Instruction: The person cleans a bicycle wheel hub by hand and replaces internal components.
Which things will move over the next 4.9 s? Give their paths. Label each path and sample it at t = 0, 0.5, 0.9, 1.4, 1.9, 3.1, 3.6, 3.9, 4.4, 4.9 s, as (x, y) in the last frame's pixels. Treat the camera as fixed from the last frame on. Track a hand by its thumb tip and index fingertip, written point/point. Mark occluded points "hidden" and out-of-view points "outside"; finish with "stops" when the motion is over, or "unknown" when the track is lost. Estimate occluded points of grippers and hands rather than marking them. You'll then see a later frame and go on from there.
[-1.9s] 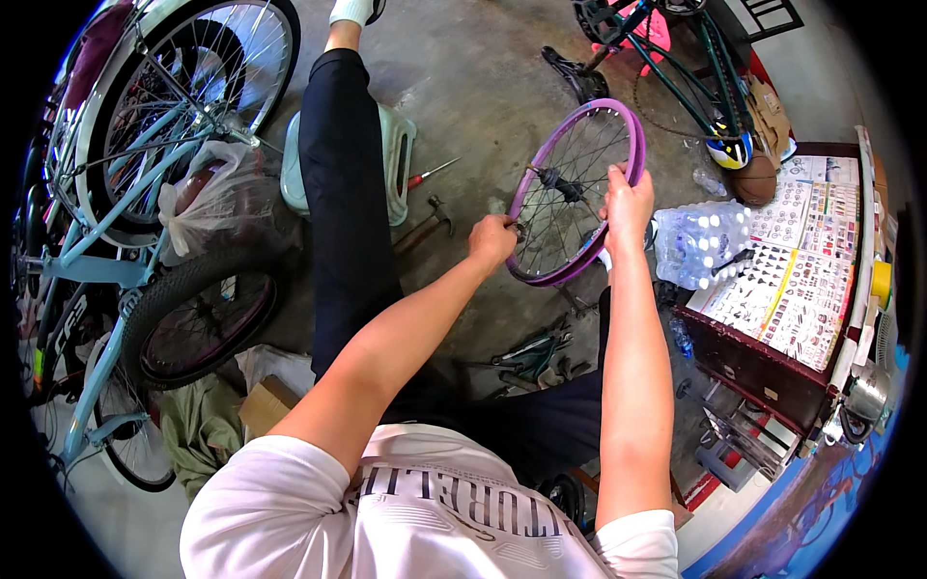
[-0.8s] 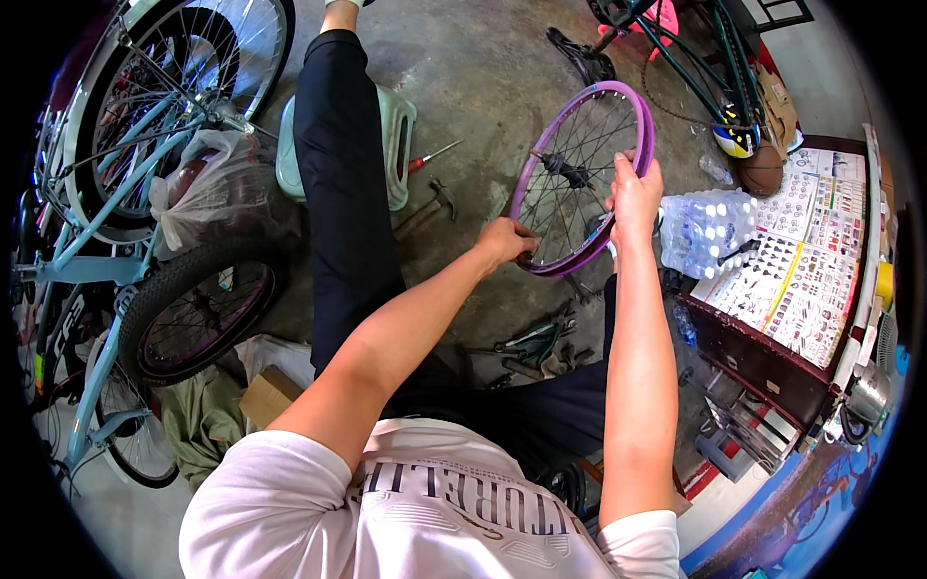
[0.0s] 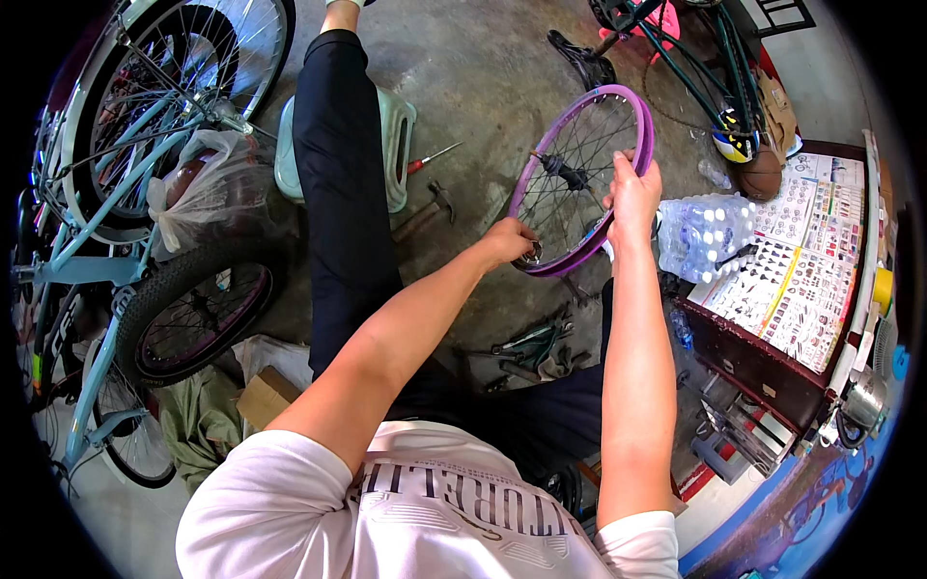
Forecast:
purple-rimmed bicycle wheel: (579, 179) (583, 179) (573, 194) (564, 201) (565, 201) (575, 207) (555, 195) (574, 200) (578, 198) (584, 203)
small round metal spoke wrench: (532, 253) (537, 254) (535, 256) (536, 274) hidden (557, 282) (542, 272) (544, 269) (553, 272) (562, 274)
left hand: (532, 247)/(535, 241) (546, 252)/(545, 246) (542, 265)/(530, 256) (554, 268)/(544, 271) (568, 273)/(555, 274) (569, 279)/(560, 283) (538, 273)/(536, 262) (543, 274)/(540, 264) (562, 275)/(551, 253) (559, 271)/(563, 271)
right hand: (618, 153)/(622, 156) (625, 153)/(630, 157) (618, 158)/(627, 161) (602, 192)/(616, 187) (606, 197)/(618, 187) (623, 212)/(634, 199) (598, 212)/(612, 199) (593, 214)/(612, 203) (606, 209)/(621, 199) (618, 221)/(631, 212)

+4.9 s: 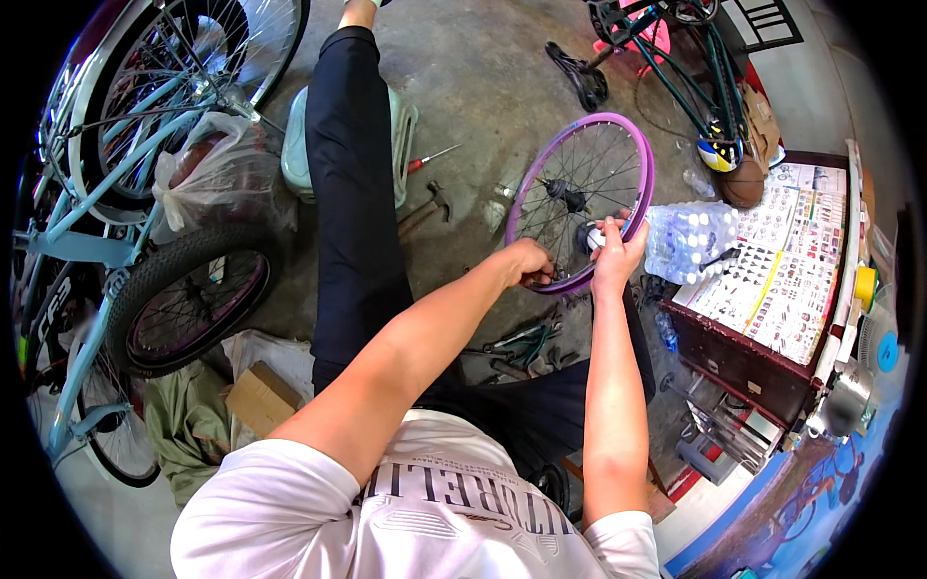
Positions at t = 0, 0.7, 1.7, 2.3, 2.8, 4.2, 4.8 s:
small round metal spoke wrench: (555, 271) hidden hidden (551, 271) hidden (522, 256) (531, 263)
left hand: (551, 268)/(555, 268) (558, 272)/(548, 254) (560, 269)/(555, 254) (551, 268)/(555, 268) (551, 261)/(539, 253) (520, 258)/(523, 248) (525, 265)/(530, 255)
right hand: (609, 218)/(622, 210) (602, 211)/(613, 202) (609, 212)/(620, 204) (613, 217)/(624, 209) (601, 201)/(612, 192) (619, 217)/(629, 211) (619, 217)/(630, 212)

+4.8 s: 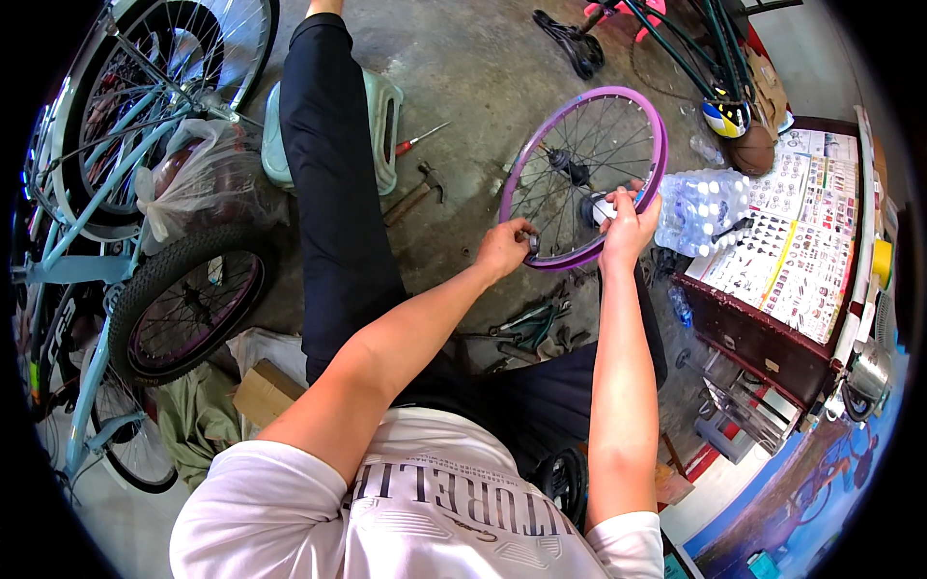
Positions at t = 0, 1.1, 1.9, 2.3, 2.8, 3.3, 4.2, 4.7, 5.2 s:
small round metal spoke wrench: (532, 242) (544, 243) (551, 242) (543, 244) stops
left hand: (525, 244)/(530, 233) (552, 249)/(546, 243) (559, 249)/(532, 234) (553, 237)/(550, 238) (538, 231)/(540, 230) (545, 241)/(531, 229) (542, 244)/(541, 239) (544, 245)/(525, 231) (538, 240)/(529, 226)
right hand: (621, 188)/(633, 182) (627, 188)/(638, 183) (623, 181)/(633, 174) (624, 177)/(634, 169) (619, 175)/(629, 168) (623, 172)/(632, 168) (625, 184)/(634, 179) (615, 177)/(625, 171) (607, 171)/(616, 162)

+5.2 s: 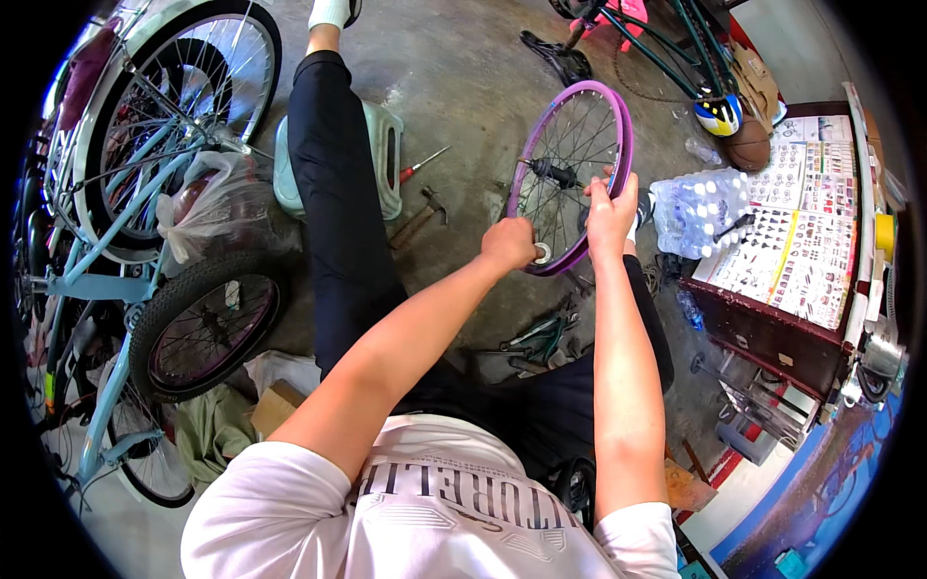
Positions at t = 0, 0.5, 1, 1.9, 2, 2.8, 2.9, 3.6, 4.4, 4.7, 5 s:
left hand: (537, 252)/(528, 240) (541, 254)/(533, 236) (534, 255)/(542, 246) (530, 253)/(538, 245) (528, 253)/(538, 245) (540, 249)/(535, 251) (537, 249)/(533, 250) (519, 249)/(525, 239) stops
right hand: (594, 179)/(603, 169) (598, 181)/(607, 173) (602, 184)/(612, 177) (602, 181)/(611, 174) (602, 180)/(611, 172) (605, 177)/(615, 169) stops

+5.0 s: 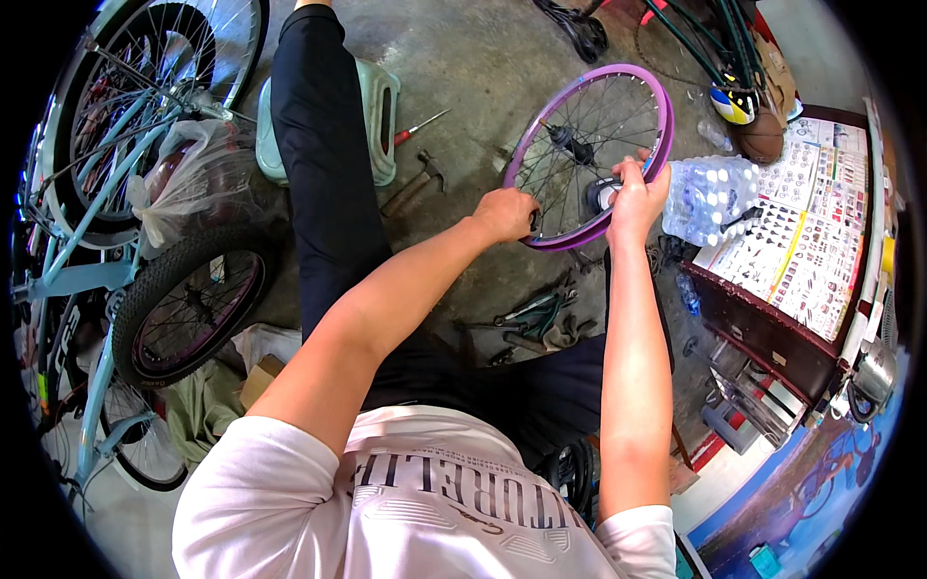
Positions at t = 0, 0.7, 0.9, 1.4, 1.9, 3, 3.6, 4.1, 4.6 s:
purple-rimmed bicycle wheel: (587, 155) (584, 154) (584, 158) (589, 155) (590, 157) (589, 158) (584, 158) (590, 159) (579, 178)
left hand: (525, 219)/(531, 216) (526, 223)/(529, 220) (525, 227)/(528, 224) (526, 223)/(529, 217) (534, 221)/(545, 209) (528, 222)/(531, 218) (522, 222)/(526, 219) (538, 232)/(535, 217) (579, 248)/(571, 248)
right hand: (629, 157)/(639, 151) (627, 159)/(636, 153) (628, 162)/(637, 155) (630, 162)/(639, 154) (638, 161)/(647, 155) (637, 165)/(647, 161) (629, 166)/(643, 163) (637, 165)/(649, 159) (615, 179)/(630, 171)

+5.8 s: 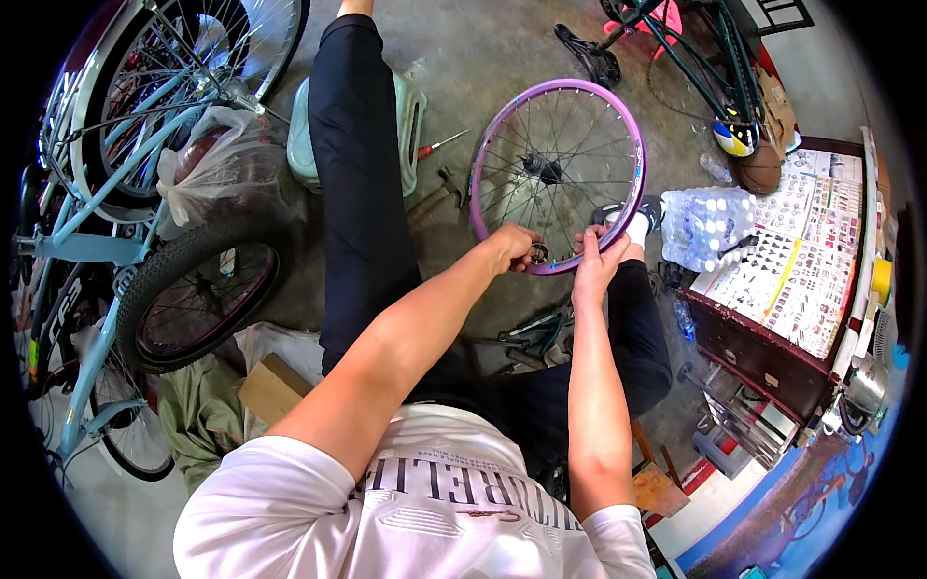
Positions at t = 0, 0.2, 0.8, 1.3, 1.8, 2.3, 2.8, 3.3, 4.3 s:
purple-rimmed bicycle wheel: (555, 174) (561, 178) (578, 174) (578, 187) (574, 193) (572, 192) (569, 195) (564, 203) (560, 195)
small round metal spoke wrench: (537, 253) (544, 254) (559, 241) (559, 255) (550, 262) (549, 259) (546, 259) (532, 259) (524, 256)
left hand: (533, 251)/(541, 241) (538, 251)/(550, 244) (549, 237)/(563, 231) (551, 248)/(548, 236) (544, 254)/(540, 258) (558, 268)/(530, 257) (552, 265)/(531, 253) (528, 262)/(528, 252) (525, 252)/(521, 252)
right hand: (589, 231)/(605, 226) (599, 229)/(613, 227) (633, 184)/(638, 187) (573, 255)/(584, 241) (568, 262)/(581, 252) (568, 262)/(581, 253) (566, 261)/(578, 255) (558, 269)/(559, 264) (545, 259)/(550, 254)

